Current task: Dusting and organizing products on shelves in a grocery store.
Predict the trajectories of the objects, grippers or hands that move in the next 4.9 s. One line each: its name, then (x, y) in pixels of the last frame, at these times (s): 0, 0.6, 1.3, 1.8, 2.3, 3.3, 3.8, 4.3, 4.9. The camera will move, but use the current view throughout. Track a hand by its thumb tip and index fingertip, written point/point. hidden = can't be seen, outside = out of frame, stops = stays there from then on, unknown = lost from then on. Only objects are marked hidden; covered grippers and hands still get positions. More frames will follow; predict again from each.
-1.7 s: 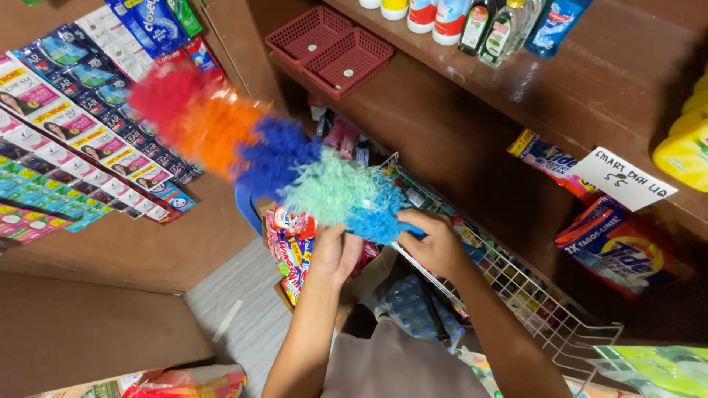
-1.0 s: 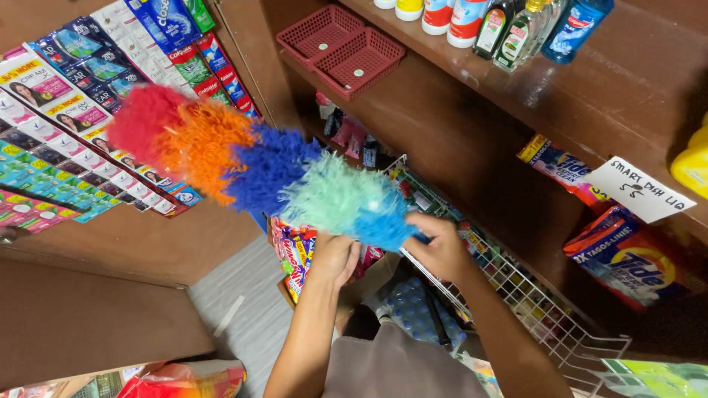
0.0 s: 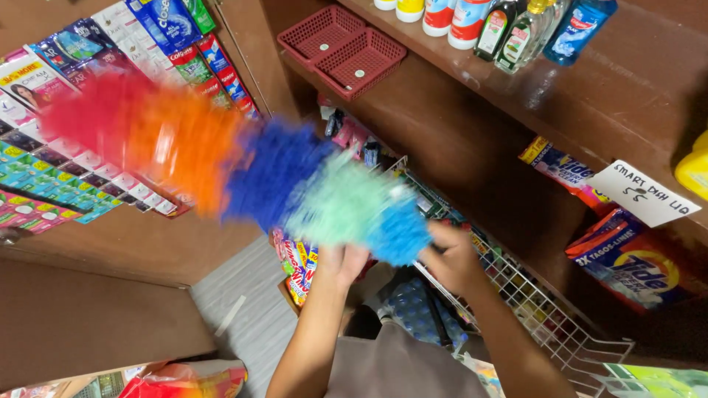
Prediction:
multicolored feather duster: (271, 177) (262, 184) (431, 120) (444, 121) stops
small blue mouthwash bottle with red cap: (367, 200) (364, 178) (376, 189) (450, 133) (562, 28) outside outside outside outside
left hand: (342, 206)/(355, 195) (321, 189)/(345, 176) (382, 195)/(368, 166) (451, 155)/(435, 110) (503, 82)/(494, 22) outside outside outside outside
right hand: (417, 245)/(409, 235) (393, 245)/(388, 239) (477, 189)/(481, 174) (461, 177)/(468, 151) (514, 72)/(550, 38) (529, 25)/outside (524, 34)/outside (519, 37)/outside (516, 28)/outside

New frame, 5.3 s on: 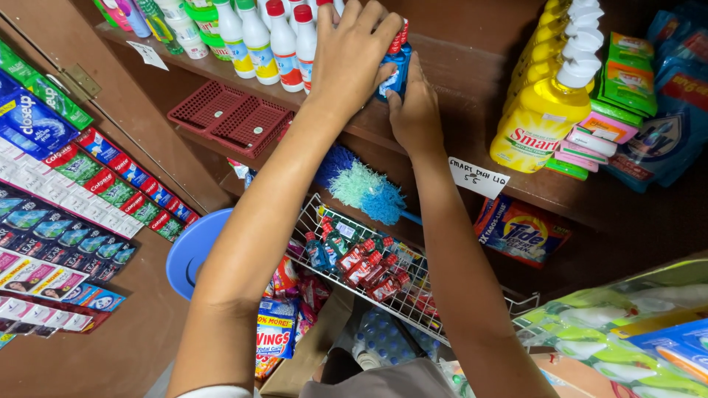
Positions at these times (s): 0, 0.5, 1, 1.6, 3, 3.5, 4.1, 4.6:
multicolored feather duster: (341, 171) (341, 171) (341, 171) (341, 171) (341, 171) (347, 184) (348, 179) (315, 166)
small blue mouthwash bottle with red cap: (392, 74) (391, 72) (389, 77) (392, 74) (409, 111) stops
small blue mouthwash bottle with red cap: (316, 253) (316, 253) (316, 253) (316, 253) (316, 253) (316, 253) (347, 287) hidden
left hand: (390, 68)/(396, 18) (389, 72)/(395, 17) (408, 27)/(388, 16) (413, 28)/(397, 16) (389, 87)/(367, 65) (325, 246)/(318, 245) (320, 261)/(312, 250) (323, 271)/(317, 254)
right hand: (389, 93)/(417, 51) (389, 94)/(422, 52) (388, 93)/(407, 74) (388, 89)/(409, 70) (396, 134)/(399, 127) (406, 230)/(413, 217) (405, 233)/(412, 226) (386, 236)/(387, 232)

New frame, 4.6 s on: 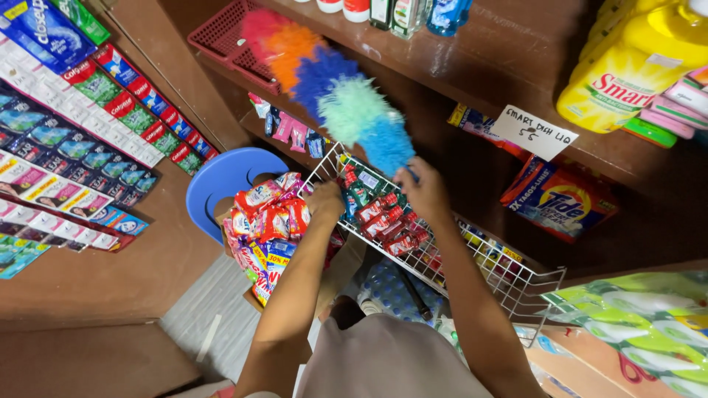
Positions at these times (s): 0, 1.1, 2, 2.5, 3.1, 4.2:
multicolored feather duster: (329, 86) (301, 77) (293, 107) (304, 80) (278, 77) (224, 142)
small blue mouthwash bottle with red cap: hidden hidden (280, 208) (280, 194) (267, 200) (263, 229)
left hand: (333, 202)/(329, 186) (337, 187)/(336, 169) (325, 212)/(312, 192) (314, 210)/(301, 191) (286, 204)/(298, 192) (285, 208)/(299, 200)
right hand: (400, 168)/(402, 166) (388, 169)/(384, 163) (386, 201)/(386, 196) (390, 203)/(387, 201) (382, 201)/(380, 201) (354, 214)/(354, 201)

